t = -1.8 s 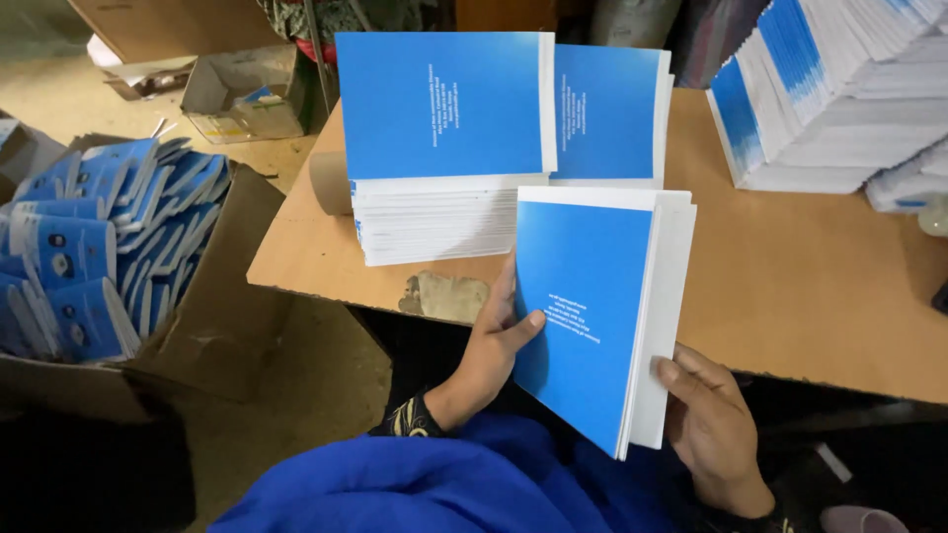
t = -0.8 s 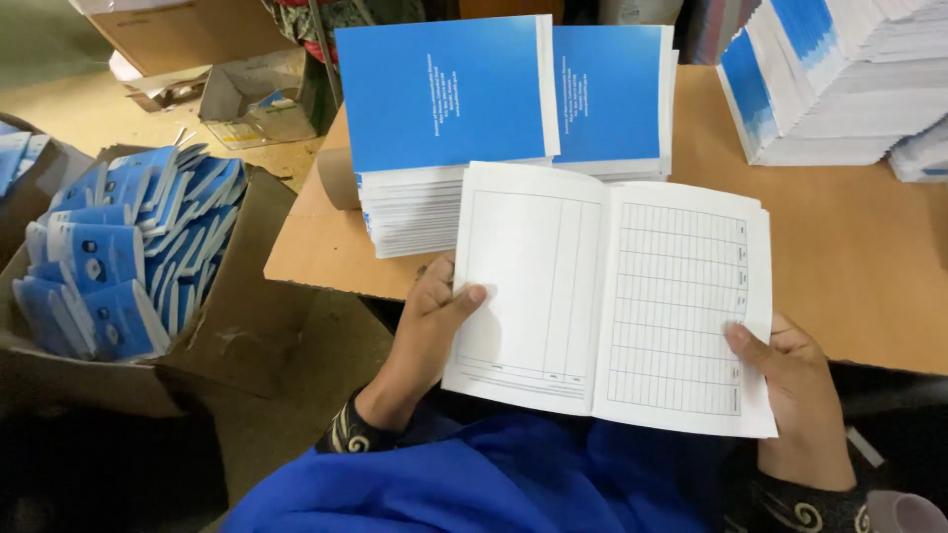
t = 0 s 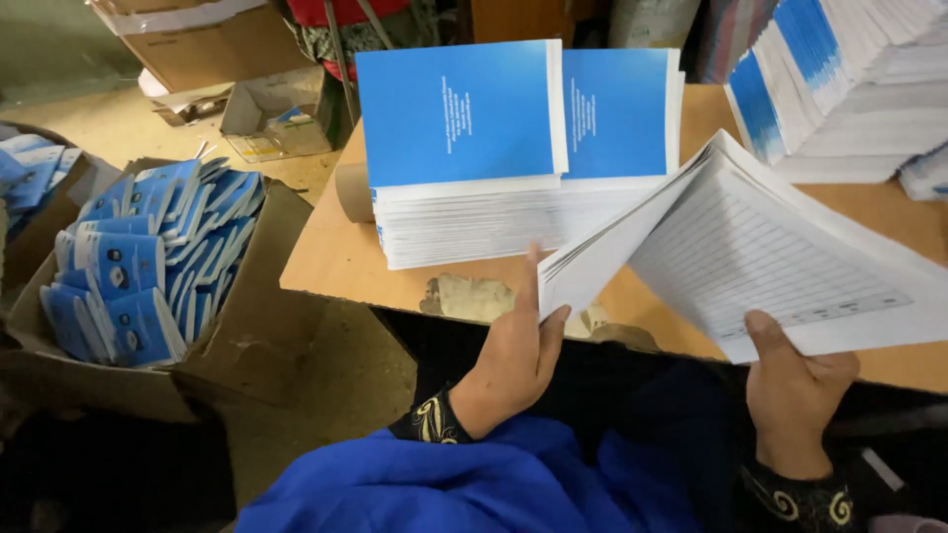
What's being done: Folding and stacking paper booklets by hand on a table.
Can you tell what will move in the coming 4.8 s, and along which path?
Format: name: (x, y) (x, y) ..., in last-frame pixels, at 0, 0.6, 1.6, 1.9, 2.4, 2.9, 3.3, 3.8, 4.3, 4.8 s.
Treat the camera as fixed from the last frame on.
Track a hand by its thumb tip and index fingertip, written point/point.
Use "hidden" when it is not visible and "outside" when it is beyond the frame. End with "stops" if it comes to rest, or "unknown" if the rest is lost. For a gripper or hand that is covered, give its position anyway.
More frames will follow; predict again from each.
blue-covered paper booklet: (711, 244) (661, 288) (672, 260) (672, 249) (669, 257) (672, 274) (674, 298) (719, 351) (702, 360) (626, 36)
left hand: (563, 320)/(535, 266) (656, 392)/(637, 328) (543, 306)/(535, 279) (507, 280)/(490, 243) (538, 319)/(539, 295) (560, 261)/(589, 233) (612, 279)/(620, 261) (597, 329)/(606, 317) (598, 353)/(601, 314) (527, 315)/(533, 293)
right hand: (747, 310)/(775, 286) (691, 385)/(642, 344) (708, 322)/(728, 304) (754, 305)/(781, 275) (695, 318)/(710, 296) (694, 364)/(687, 357) (679, 330)/(641, 292) (780, 364)/(763, 328) (752, 282)/(776, 315) outside

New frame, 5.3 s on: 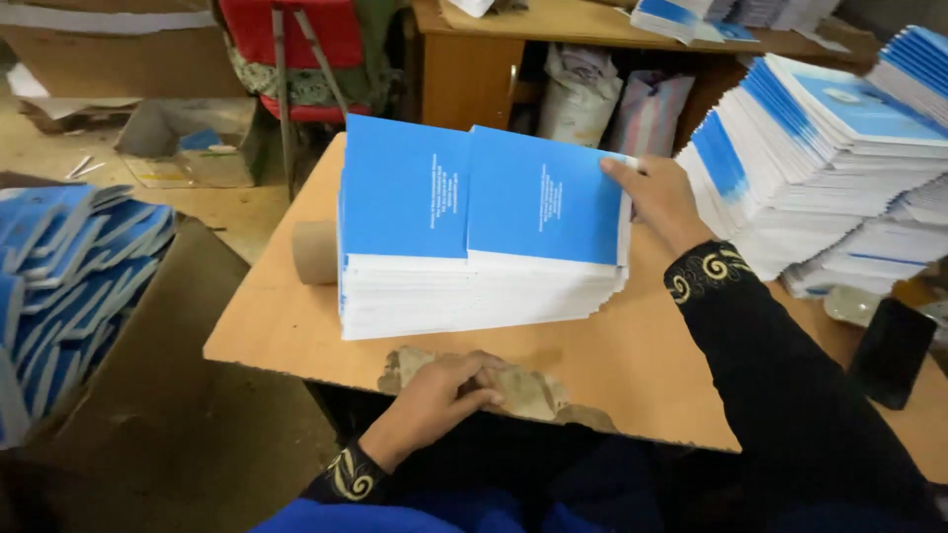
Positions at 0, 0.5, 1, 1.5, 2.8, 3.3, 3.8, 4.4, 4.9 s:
blue-covered paper booklet: (548, 197) (564, 211) stops
blue-covered paper booklet: (856, 104) (838, 99) (918, 143) (659, 395) (680, 376) (676, 378) (664, 383) (689, 353) (677, 350)
left hand: (501, 397)/(503, 381) (498, 397)/(508, 367) (506, 398)/(514, 374) (580, 377)/(554, 314) (528, 398)/(518, 351) (545, 413)/(565, 383) (653, 484)/(622, 419) (526, 378)/(506, 324) (525, 409)/(521, 405)
right hand: (603, 160)/(637, 194) (774, 137)/(861, 105) (923, 214)/(913, 206) (654, 468)/(643, 464) (703, 396)/(714, 389) (665, 411)/(660, 385) (678, 459)/(619, 397) (688, 384)/(698, 374) (697, 393)/(716, 373)

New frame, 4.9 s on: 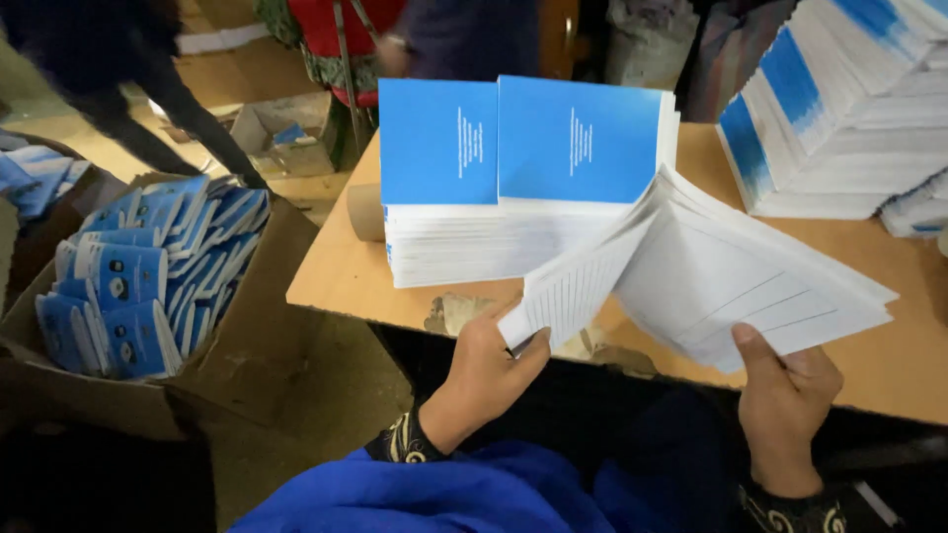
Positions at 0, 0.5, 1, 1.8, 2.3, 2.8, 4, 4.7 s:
blue-covered paper booklet: (681, 271) (670, 305) (683, 326) (629, 315) (482, 137) (473, 137) stops
blue-covered paper booklet: outside outside outside outside outside outside (830, 133) (611, 349)
left hand: (540, 338)/(537, 334) (543, 302)/(569, 266) (602, 315)/(618, 284) (439, 312)/(440, 283) (472, 313)/(480, 315) (477, 315)/(483, 306) (555, 325)/(556, 271) (568, 321)/(567, 283)
right hand: (736, 331)/(759, 310) (725, 379)/(737, 403) (705, 319)/(640, 299) (734, 232)/(728, 214) (566, 60)/(596, 83) (642, 31)/(674, 47) (886, 227)/(913, 271) (651, 364)/(632, 352)

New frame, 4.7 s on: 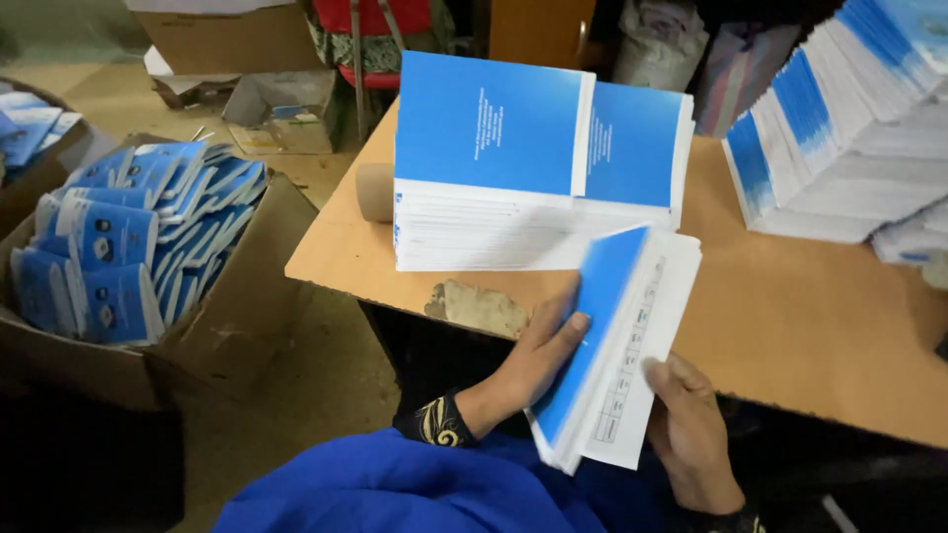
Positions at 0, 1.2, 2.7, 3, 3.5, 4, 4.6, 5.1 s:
blue-covered paper booklet: (615, 348) (668, 261) (655, 270) (674, 281) (664, 295) (682, 328) (676, 290) (654, 50)
left hand: (579, 316)/(577, 280) (542, 311)/(508, 249) (533, 322)/(527, 301) (534, 344)/(545, 302) (561, 268)/(583, 241) (602, 315)/(610, 296) (596, 328)/(608, 300) (501, 282)/(508, 261)
right hand: (651, 366)/(632, 353) (702, 328)/(711, 314) (681, 327)/(692, 311) (699, 335)/(706, 324) (705, 381)/(701, 363) (732, 311)/(652, 300) (697, 248)/(745, 298) outside/(785, 1)

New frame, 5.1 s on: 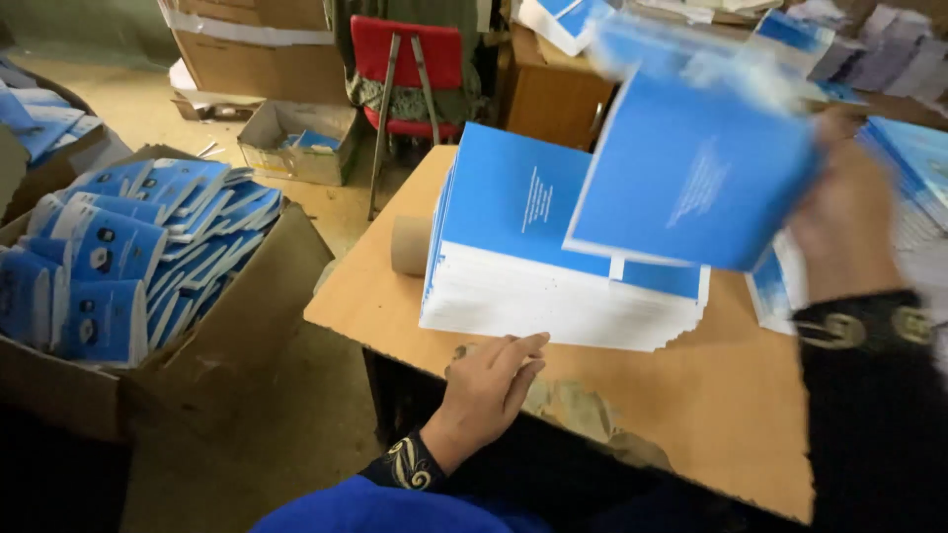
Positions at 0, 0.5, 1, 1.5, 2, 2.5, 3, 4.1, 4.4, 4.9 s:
blue-covered paper booklet: (696, 155) (634, 221) stops
blue-covered paper booklet: (918, 166) (918, 166) (922, 179) (823, 432) (761, 460) (733, 453) (715, 375) (687, 412) (677, 413) (672, 413)
left hand: (538, 359)/(546, 339) (544, 362)/(546, 333) (537, 369)/(538, 353) (674, 428)/(725, 419) (657, 421)/(667, 360) (675, 468)/(645, 387) (571, 379)/(578, 343) outside/(673, 445) (670, 523)/(668, 458) (660, 508)/(664, 466)
right hand: (821, 116)/(810, 127) (758, 156)/(786, 173) (922, 235)/(946, 217) (889, 487)/(922, 494) outside (732, 492)/(720, 463) (797, 476)/(811, 457) (715, 522)/(649, 446) (708, 505)/(655, 469) (661, 503)/(657, 458)

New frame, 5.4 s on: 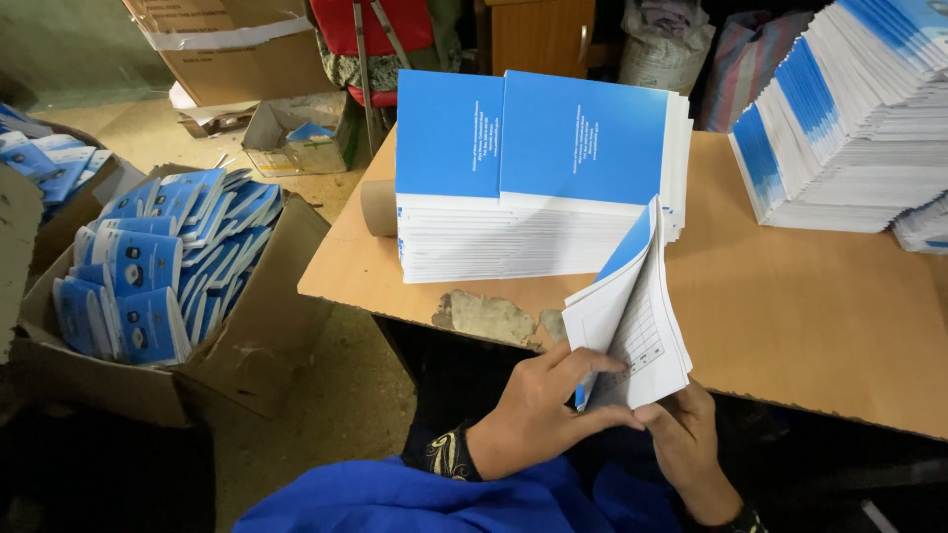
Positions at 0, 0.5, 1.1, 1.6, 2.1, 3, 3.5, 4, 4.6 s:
blue-covered paper booklet: (630, 315) (640, 311) (669, 275) (672, 283) (660, 305) (706, 401) (665, 354) (587, 83) (521, 127)
left hand: (637, 418)/(617, 368) (609, 388)/(613, 355) (502, 299)/(507, 289) (546, 343)/(539, 316) (562, 367)/(559, 318) (583, 356)/(578, 350) (561, 361)/(549, 328) (512, 331)/(511, 290) (511, 332)/(516, 297)
right hand: (639, 403)/(636, 380) (615, 403)/(623, 378) (761, 326)/(786, 308) (707, 349)/(718, 342) (695, 401)/(687, 388) (757, 370)/(721, 377) (742, 304)/(772, 340) (702, 44)/(711, 56) (573, 80)/(603, 98)

